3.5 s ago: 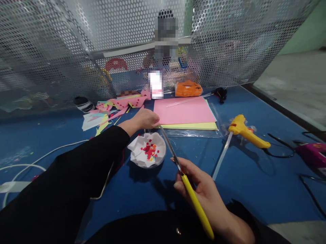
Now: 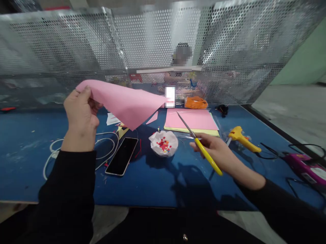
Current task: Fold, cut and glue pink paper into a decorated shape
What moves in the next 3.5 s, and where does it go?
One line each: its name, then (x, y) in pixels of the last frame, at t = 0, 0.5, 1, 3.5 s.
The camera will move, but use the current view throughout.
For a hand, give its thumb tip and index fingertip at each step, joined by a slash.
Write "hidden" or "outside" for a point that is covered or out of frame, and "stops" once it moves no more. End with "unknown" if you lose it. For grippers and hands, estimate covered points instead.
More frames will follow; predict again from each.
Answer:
scissors with yellow and red handles: (198, 142) (192, 124) hidden (189, 114)
left hand: (90, 87)/(90, 87) (108, 87)/(106, 94) (119, 84)/(118, 90) (148, 105)/(148, 101)
right hand: (188, 142)/(189, 139) (188, 121)/(190, 118) (159, 129)/(162, 108) unknown

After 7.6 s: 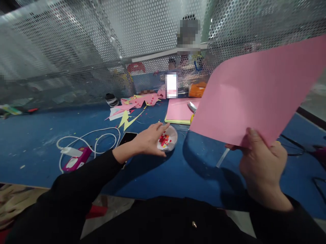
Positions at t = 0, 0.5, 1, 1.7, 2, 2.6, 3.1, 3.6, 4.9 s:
pink paper sheet: (252, 95) (255, 95) (245, 99) (226, 104) (230, 103) (233, 102) (227, 104) (221, 103) (191, 82)
white paper-lined bowl of confetti: (166, 139) (147, 115) (142, 119) stops
left hand: (164, 158)/(170, 125) (150, 124)/(148, 104) (147, 130)/(145, 127) (159, 129)/(157, 124) (164, 124)/(162, 117) (166, 121)/(164, 116) (157, 112)/(154, 107) (148, 122)/(149, 122) (139, 117)/(140, 120)
right hand: (246, 129)/(244, 136) (245, 129)/(242, 133) (243, 130)/(237, 133) (234, 132)/(228, 140) (236, 133)/(228, 142) (238, 132)/(232, 138) (235, 133)/(229, 139) (237, 133)/(231, 140) (207, 127)/(200, 123)

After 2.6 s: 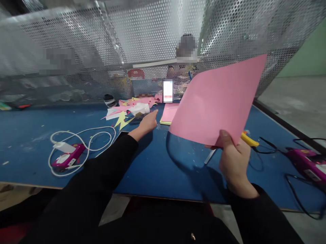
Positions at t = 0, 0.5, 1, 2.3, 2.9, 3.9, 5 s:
pink paper sheet: (218, 104) (213, 106) (208, 104) (180, 82) (166, 196) (168, 161) (167, 166)
left hand: (161, 122)/(160, 117) (153, 113)/(151, 108) (144, 122)/(145, 122) (136, 110)/(137, 114) (142, 183)/(151, 181) (143, 171)/(137, 180) (142, 175)/(137, 182)
right hand: (222, 130)/(218, 136) (219, 130)/(216, 137) (221, 130)/(217, 138) (193, 121)/(189, 119) (191, 186)/(181, 180) (191, 178)/(195, 186) (192, 177)/(194, 164)

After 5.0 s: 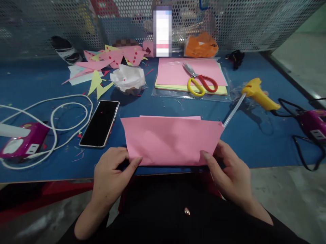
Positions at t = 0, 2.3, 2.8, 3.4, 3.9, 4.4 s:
pink paper sheet: (171, 142) (159, 133) (161, 136) (168, 129) (171, 129) (172, 130)
right hand: (203, 152)/(204, 136) (183, 117)/(177, 105) (198, 148)/(185, 147) (197, 133)/(198, 143) (194, 131)/(199, 137) (194, 130)/(200, 137)

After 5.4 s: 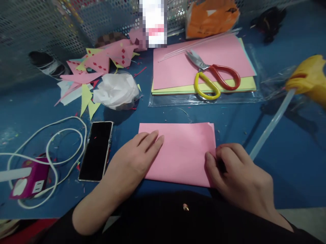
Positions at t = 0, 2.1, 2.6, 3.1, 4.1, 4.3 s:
right hand: (209, 154)/(216, 160) (190, 163)/(207, 131) (188, 162)/(208, 127) (189, 160)/(205, 128) (202, 221)/(184, 181) (185, 215)/(166, 176)

